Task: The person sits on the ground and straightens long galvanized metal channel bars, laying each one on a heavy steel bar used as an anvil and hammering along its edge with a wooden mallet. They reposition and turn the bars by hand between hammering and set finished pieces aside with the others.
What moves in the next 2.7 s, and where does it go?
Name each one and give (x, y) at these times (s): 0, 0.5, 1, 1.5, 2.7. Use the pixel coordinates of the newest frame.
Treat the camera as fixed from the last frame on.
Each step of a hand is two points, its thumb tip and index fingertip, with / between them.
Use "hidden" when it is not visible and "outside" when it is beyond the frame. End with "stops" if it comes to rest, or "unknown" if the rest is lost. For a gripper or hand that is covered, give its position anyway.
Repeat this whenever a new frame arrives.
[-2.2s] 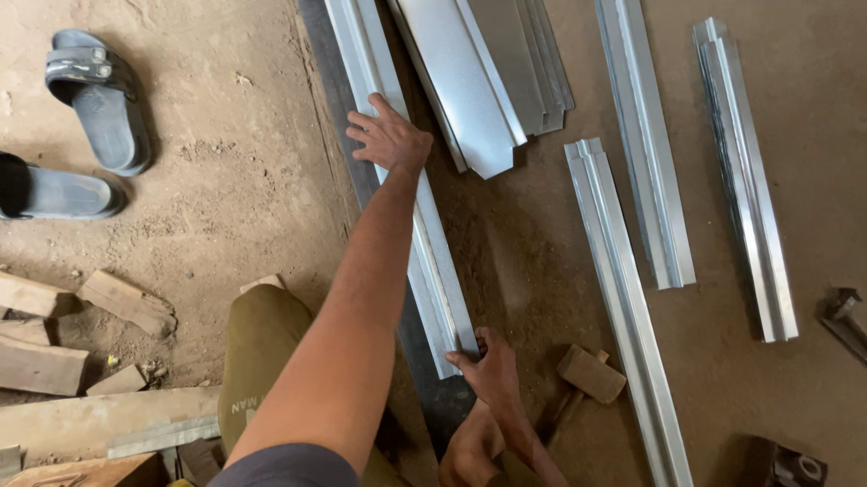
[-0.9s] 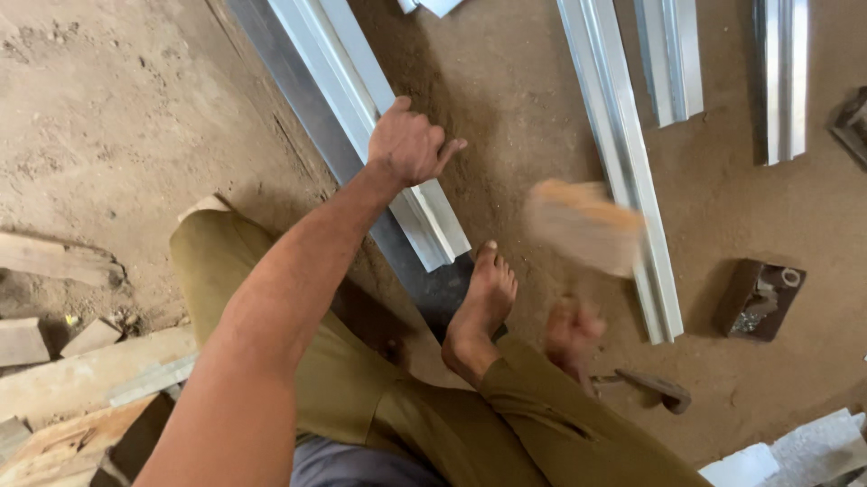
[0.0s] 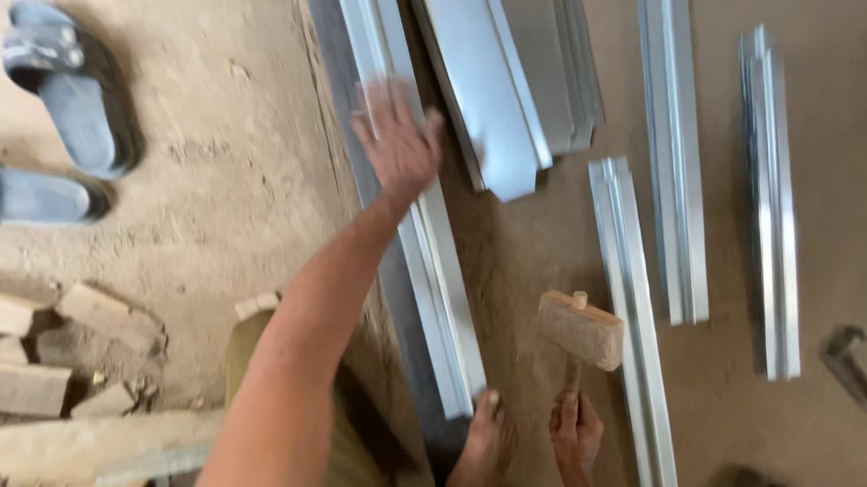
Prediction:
wooden mallet: (578, 337) outside outside outside (467, 56)
ribbed galvanized channel bar: (415, 203) (408, 156) (411, 158) (410, 153) (403, 137)
left hand: (440, 119)/(399, 83) (336, 19)/(302, 52) (343, 42)/(313, 76) (342, 36)/(313, 71) (339, 34)/(313, 67)
right hand: (571, 387)/(556, 398) (465, 51)/(447, 70) (468, 3)/(451, 32) outside/(467, 12) (492, 127)/(483, 151)

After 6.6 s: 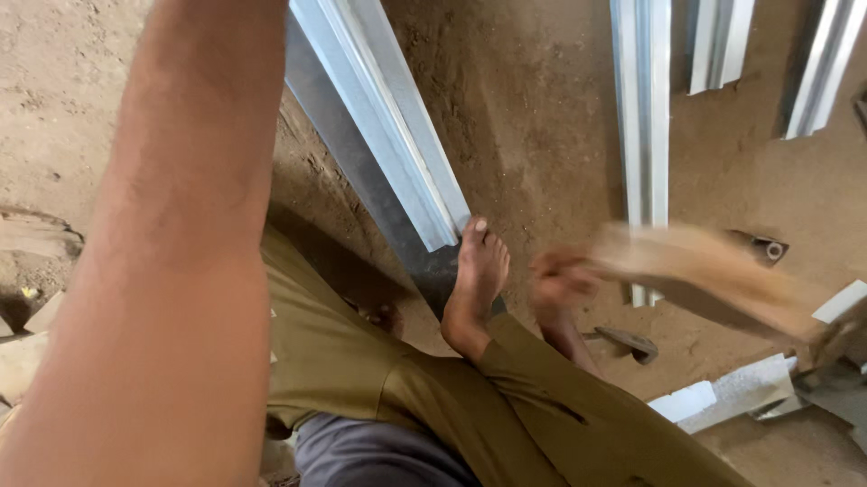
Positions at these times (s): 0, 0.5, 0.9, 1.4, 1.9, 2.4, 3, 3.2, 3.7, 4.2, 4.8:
wooden mallet: (698, 280) (537, 230) (576, 238) stops
ribbed galvanized channel bar: hidden hidden hidden outside (573, 103) (621, 134) (618, 129) (619, 132) (639, 130) (647, 141) (647, 141)
ribbed galvanized channel bar: (721, 43) (721, 43) (721, 43) (721, 43) (721, 43) (721, 43) (721, 43) (721, 43) (721, 43) outside outside
right hand: (572, 256)/(553, 254) (531, 265)/(532, 269) (543, 233)/(556, 218) (453, 123)/(469, 80) (616, 282)/(648, 260) (630, 301)/(652, 280) (635, 266)/(664, 243) (633, 266)/(663, 241) (713, 173)/(722, 166) (733, 71)/(716, 81) (414, 198)/(460, 133)

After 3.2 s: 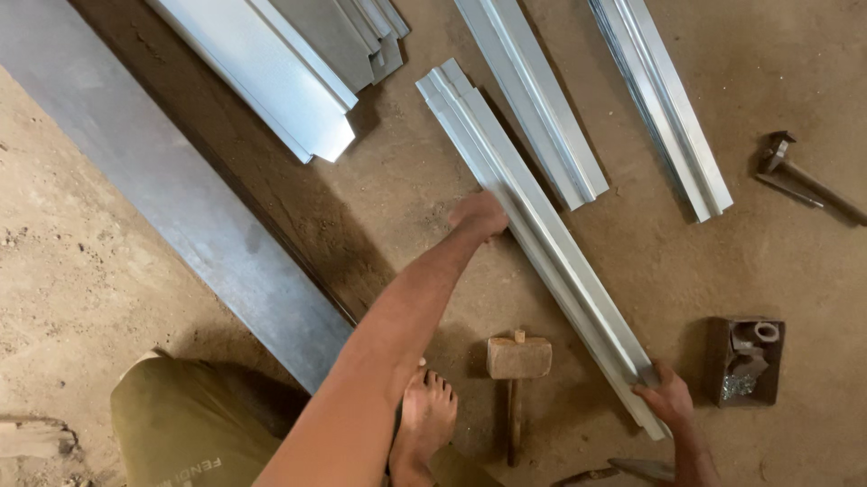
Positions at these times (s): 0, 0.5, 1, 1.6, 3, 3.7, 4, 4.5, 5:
wooden mallet: (518, 365) (518, 365) (518, 365) (518, 365) (518, 365) (513, 364) (528, 355) (639, 460) (498, 385)
ribbed galvanized channel bar: (545, 252) (542, 251) (576, 229) stops
ribbed galvanized channel bar: (530, 95) (530, 95) (502, 47) (266, 106) (223, 202) (248, 230) (256, 253) (272, 265) (278, 267)
left hand: (499, 218)/(495, 227) (514, 225)/(540, 197) (479, 110)/(455, 89) (298, 146)/(283, 130) (240, 154)/(138, 113) (333, 228)/(327, 203) (384, 298)/(348, 313) (388, 284)/(357, 303) (387, 286)/(362, 304)
right hand: (619, 377)/(645, 343) (641, 270)/(650, 261) (589, 192)/(586, 200) (339, 353)/(377, 289) (380, 371)/(398, 326) (443, 371)/(461, 351) (513, 426)/(514, 425) (483, 415)/(495, 423) (503, 402)/(505, 421)

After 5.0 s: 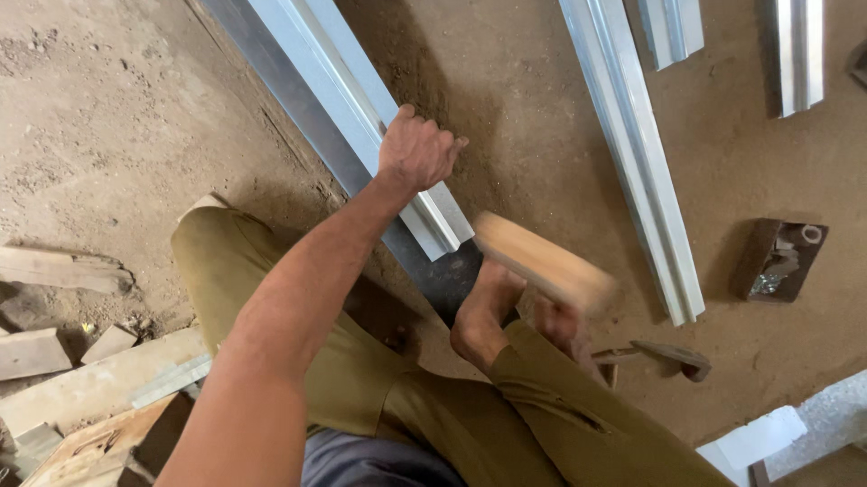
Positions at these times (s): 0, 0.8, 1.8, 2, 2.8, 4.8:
wooden mallet: (543, 266) outside outside outside outside (779, 19)
ribbed galvanized channel bar: (355, 106) outside outside outside outside (320, 50)
left hand: (462, 146)/(430, 166) outside outside outside outside outside
right hand: (551, 279)/(549, 298) (498, 72)/(489, 105) outside outside outside (571, 93)/(536, 110)

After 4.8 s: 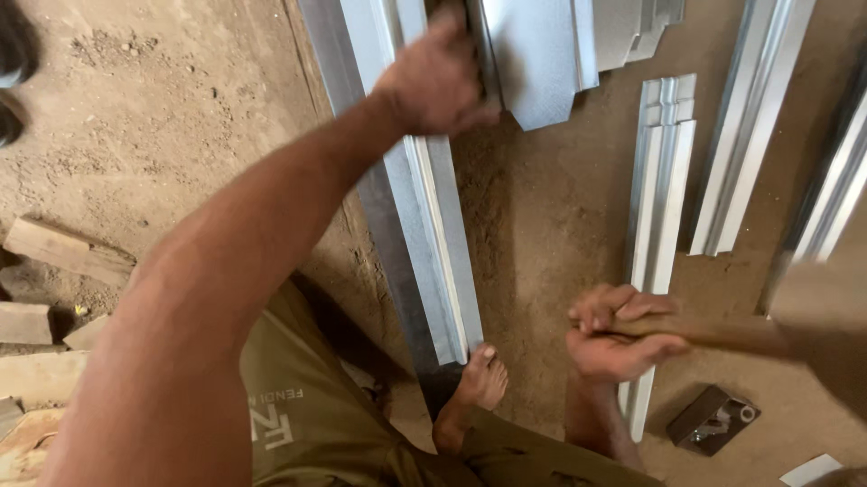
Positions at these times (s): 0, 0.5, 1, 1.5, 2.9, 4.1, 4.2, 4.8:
wooden mallet: (820, 335) (601, 212) (552, 298) (672, 334) (503, 325) (568, 343) stops
ribbed galvanized channel bar: (419, 156) (417, 175) (424, 202) (430, 228) (426, 226) outside outside (392, 101)
left hand: (496, 86)/(438, 69) (494, 119)/(454, 96) unknown
right hand: (634, 317)/(595, 301) (569, 295)/(557, 288) (554, 320)/(551, 313) (594, 378)/(570, 372) (513, 379)/(518, 379) (434, 307)/(470, 261) (429, 318)/(462, 269) (435, 310)/(474, 279)

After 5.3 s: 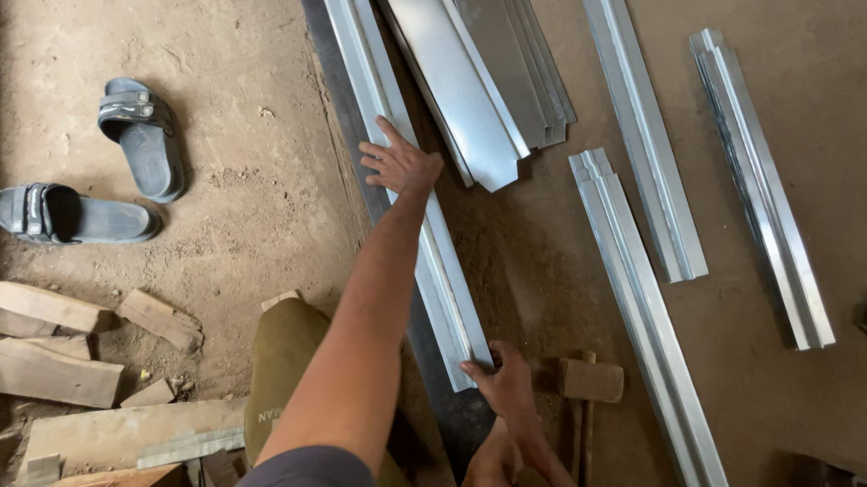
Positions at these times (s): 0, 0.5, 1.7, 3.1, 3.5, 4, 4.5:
wooden mallet: (591, 387) (591, 387) (623, 390) outside outside outside (436, 47)
ribbed galvanized channel bar: (409, 196) (422, 249) (425, 251) (404, 165) (401, 159) (401, 162) (396, 154)
left hand: (437, 163)/(387, 119) (493, 306)/(463, 310) (500, 299)/(471, 310) (352, 100)/(339, 143) (350, 98)/(339, 140) (349, 101)/(339, 141) (346, 93)/(335, 130)
right hand: (471, 363)/(495, 345) (580, 475)/(581, 473) (591, 445)/(588, 464) (447, 12)/(436, 41) outside/(450, 18) (447, 40)/(444, 71) (475, 84)/(464, 110)

